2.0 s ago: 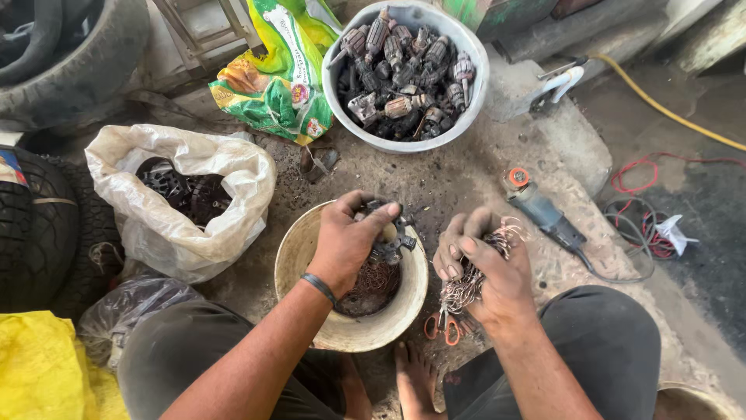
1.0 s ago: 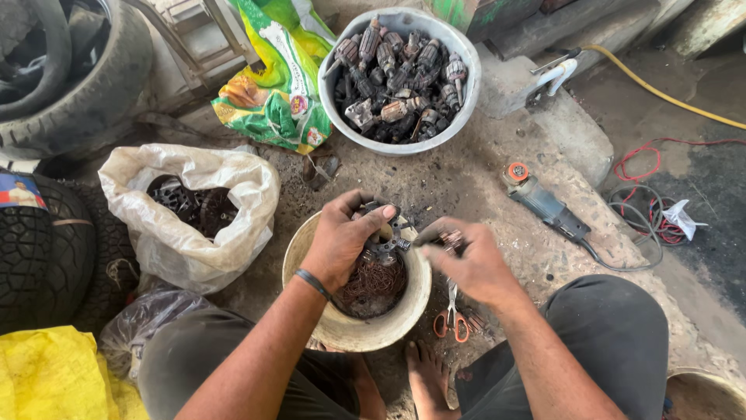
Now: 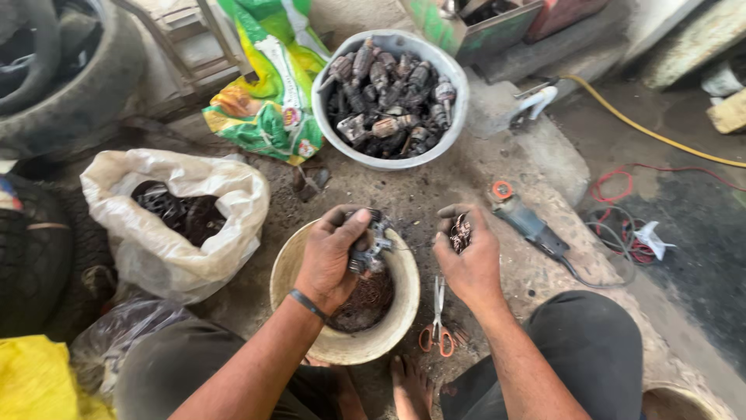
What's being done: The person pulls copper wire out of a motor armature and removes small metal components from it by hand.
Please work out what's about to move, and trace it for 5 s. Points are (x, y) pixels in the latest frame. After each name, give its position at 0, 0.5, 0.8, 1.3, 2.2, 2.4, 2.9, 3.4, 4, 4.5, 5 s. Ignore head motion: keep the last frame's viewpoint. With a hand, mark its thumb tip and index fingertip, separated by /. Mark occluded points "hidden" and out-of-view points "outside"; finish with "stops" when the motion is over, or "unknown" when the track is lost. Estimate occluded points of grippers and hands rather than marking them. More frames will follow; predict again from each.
dark spoked metal motor armature: (368, 243) (350, 227) (368, 242) (363, 247) (370, 245) (376, 251) (362, 241) (351, 230) (355, 229) (361, 238) (362, 241)
tangled bundle of copper wire: (460, 236) (456, 277) (439, 254) (456, 252) (464, 263) (431, 265) (462, 250) (468, 278) (482, 245) (463, 253) (422, 273)
left hand: (365, 215)/(367, 216) (349, 203)/(344, 207) (367, 214)/(367, 216) (368, 225)/(361, 227) (369, 223)/(365, 221) (375, 229)/(372, 228) (367, 217)/(358, 220) (349, 202)/(344, 206) (356, 207)/(351, 212) (357, 213)/(355, 217) (358, 214)/(356, 216)
right hand: (442, 236)/(444, 222) (445, 249)/(448, 227) (411, 253)/(412, 242) (421, 248)/(428, 247) (438, 234)/(441, 227) (406, 269)/(405, 258) (428, 247)/(433, 247) (442, 287)/(447, 281) (443, 235)/(446, 226) (430, 243)/(434, 230) (389, 276)/(389, 269)

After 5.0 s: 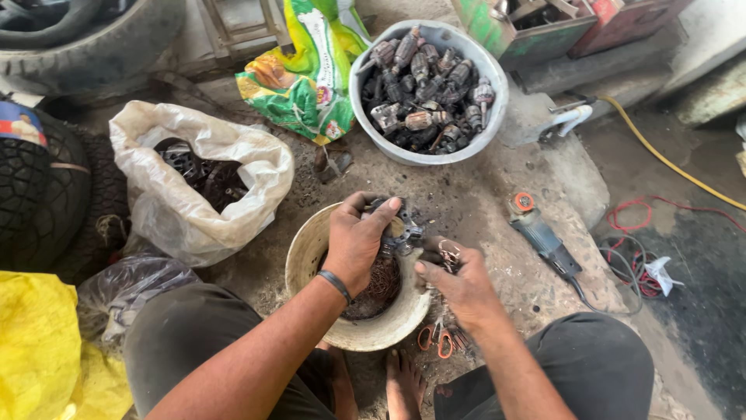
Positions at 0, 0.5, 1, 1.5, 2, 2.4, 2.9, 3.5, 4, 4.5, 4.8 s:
dark spoked metal motor armature: (394, 228) (389, 220) (404, 229) (397, 222) (392, 234) (381, 223) (392, 224) (405, 241) (407, 231) (394, 226) (392, 228)
tangled bundle of copper wire: (448, 268) (480, 269) (478, 244) (463, 273) (505, 260) (509, 254) (509, 251) (469, 254) (473, 270) (493, 276) (492, 256)
left hand: (394, 200)/(391, 201) (391, 197)/(388, 202) (407, 210)/(402, 210) (398, 197)/(392, 201) (401, 213)/(395, 214) (378, 191)/(380, 198) (401, 204)/(392, 206) (409, 214)/(406, 215) (411, 206)/(404, 208) (404, 206)/(393, 206) (394, 198)/(393, 205)
right hand: (414, 267)/(413, 259) (464, 239)/(466, 238) (458, 238)/(456, 225) (441, 255)/(440, 256) (489, 233)/(493, 229) (481, 248)/(483, 250) (476, 237)/(479, 233) (441, 245)/(441, 247) (457, 257)/(464, 263) (472, 272)/(480, 275) (492, 220)/(499, 228)

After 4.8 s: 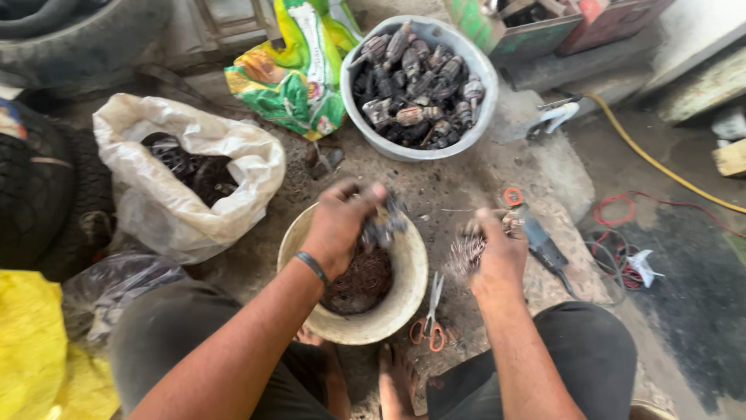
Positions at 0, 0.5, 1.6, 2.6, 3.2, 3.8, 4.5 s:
dark spoked metal motor armature: (381, 220) (391, 224) (386, 224) (378, 218) (394, 230) (379, 222) (392, 232)
tangled bundle of copper wire: (479, 246) (448, 251) (480, 257) (514, 278) (455, 255) (469, 267) (482, 255)
left hand: (383, 191)/(382, 197) (389, 193)/(389, 198) (392, 199)/(386, 204) (379, 192)/(377, 198) (395, 203)/(395, 210) (380, 196)/(377, 201) (392, 202)/(393, 207)
right hand: (479, 212)/(486, 219) (420, 254)/(420, 239) (454, 233)/(455, 237) (529, 244)/(523, 246) (431, 241)/(429, 239) (435, 263)/(442, 263) (457, 241)/(467, 228)

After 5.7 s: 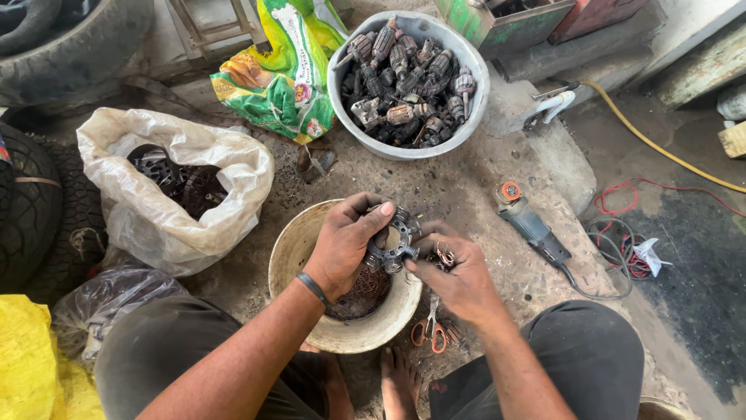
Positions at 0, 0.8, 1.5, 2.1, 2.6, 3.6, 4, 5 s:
dark spoked metal motor armature: (390, 238) (375, 223) (359, 231) (364, 212) (383, 228) (375, 217) (383, 225) (388, 233)
tangled bundle of copper wire: (441, 261) (461, 268) (492, 267) (525, 282) (442, 257) (465, 275) (492, 281) (467, 254)
left hand: (391, 208)/(394, 211) (370, 195)/(371, 206) (370, 211)/(363, 221) (356, 183)/(353, 190) (381, 197)/(379, 201) (375, 189)/(373, 195) (384, 196)/(382, 205) (392, 207)/(388, 211)
right hand: (408, 268)/(410, 261) (430, 263)/(438, 265) (485, 254)/(487, 249) (541, 275)/(537, 269) (414, 255)/(421, 236) (441, 280)/(440, 275) (484, 257)/(491, 255) (436, 248)/(435, 247)

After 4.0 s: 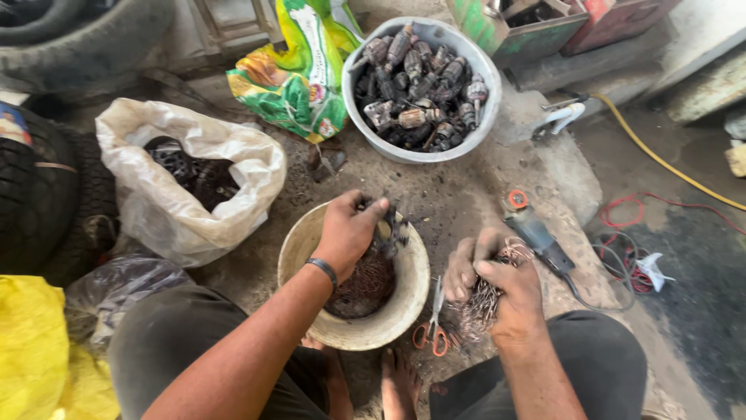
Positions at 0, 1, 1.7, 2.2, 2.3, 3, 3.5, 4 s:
dark spoked metal motor armature: (385, 228) (389, 235) (383, 233) (387, 230) (389, 234) (387, 237) (404, 253) (379, 229)
tangled bundle of copper wire: (491, 283) (467, 258) (487, 262) (451, 261) (445, 269) (464, 269) (486, 253) (450, 278)
left hand: (387, 199)/(384, 208) (395, 210)/(390, 214) (386, 211)/(383, 216) (385, 204)/(385, 209) (388, 207)/(390, 213) (389, 211)/(391, 218) (421, 240)/(413, 237) (373, 192)/(376, 207)
right hand: (484, 260)/(490, 258) (436, 251)/(435, 250) (464, 235)/(467, 237) (423, 261)/(422, 248) (420, 264)/(418, 257) (434, 258)/(439, 258) (446, 246)/(458, 237) (425, 273)/(425, 261)

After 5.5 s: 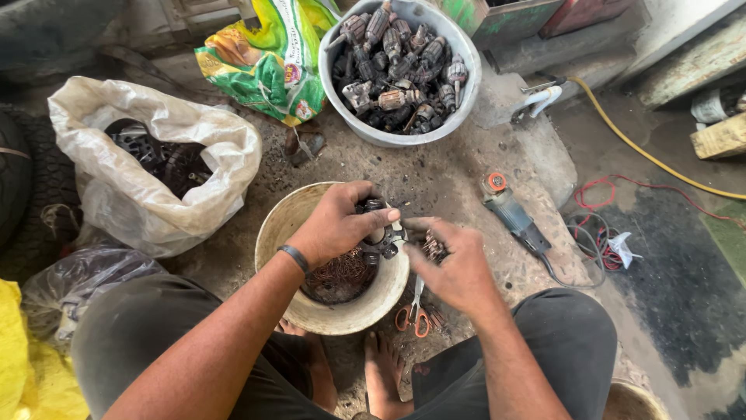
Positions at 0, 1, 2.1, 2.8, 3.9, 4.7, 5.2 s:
dark spoked metal motor armature: (378, 231) (350, 194) (371, 213) (365, 218) (299, 175) (365, 211) (366, 210)
tangled bundle of copper wire: (432, 247) (485, 238) (423, 249) (448, 239) (507, 250) (426, 248) (449, 235)
left hand: (396, 216)/(381, 218) (366, 178)/(338, 179) (367, 181)/(366, 195) (371, 190)/(360, 195) (303, 154)/(284, 161) (365, 182)/(360, 192) (365, 175)/(366, 180)
right hand: (408, 249)/(408, 223) (473, 211)/(479, 209) (392, 249)/(398, 212) (420, 223)/(426, 223) (516, 214)/(528, 216) (398, 240)/(398, 234) (431, 211)/(437, 211)

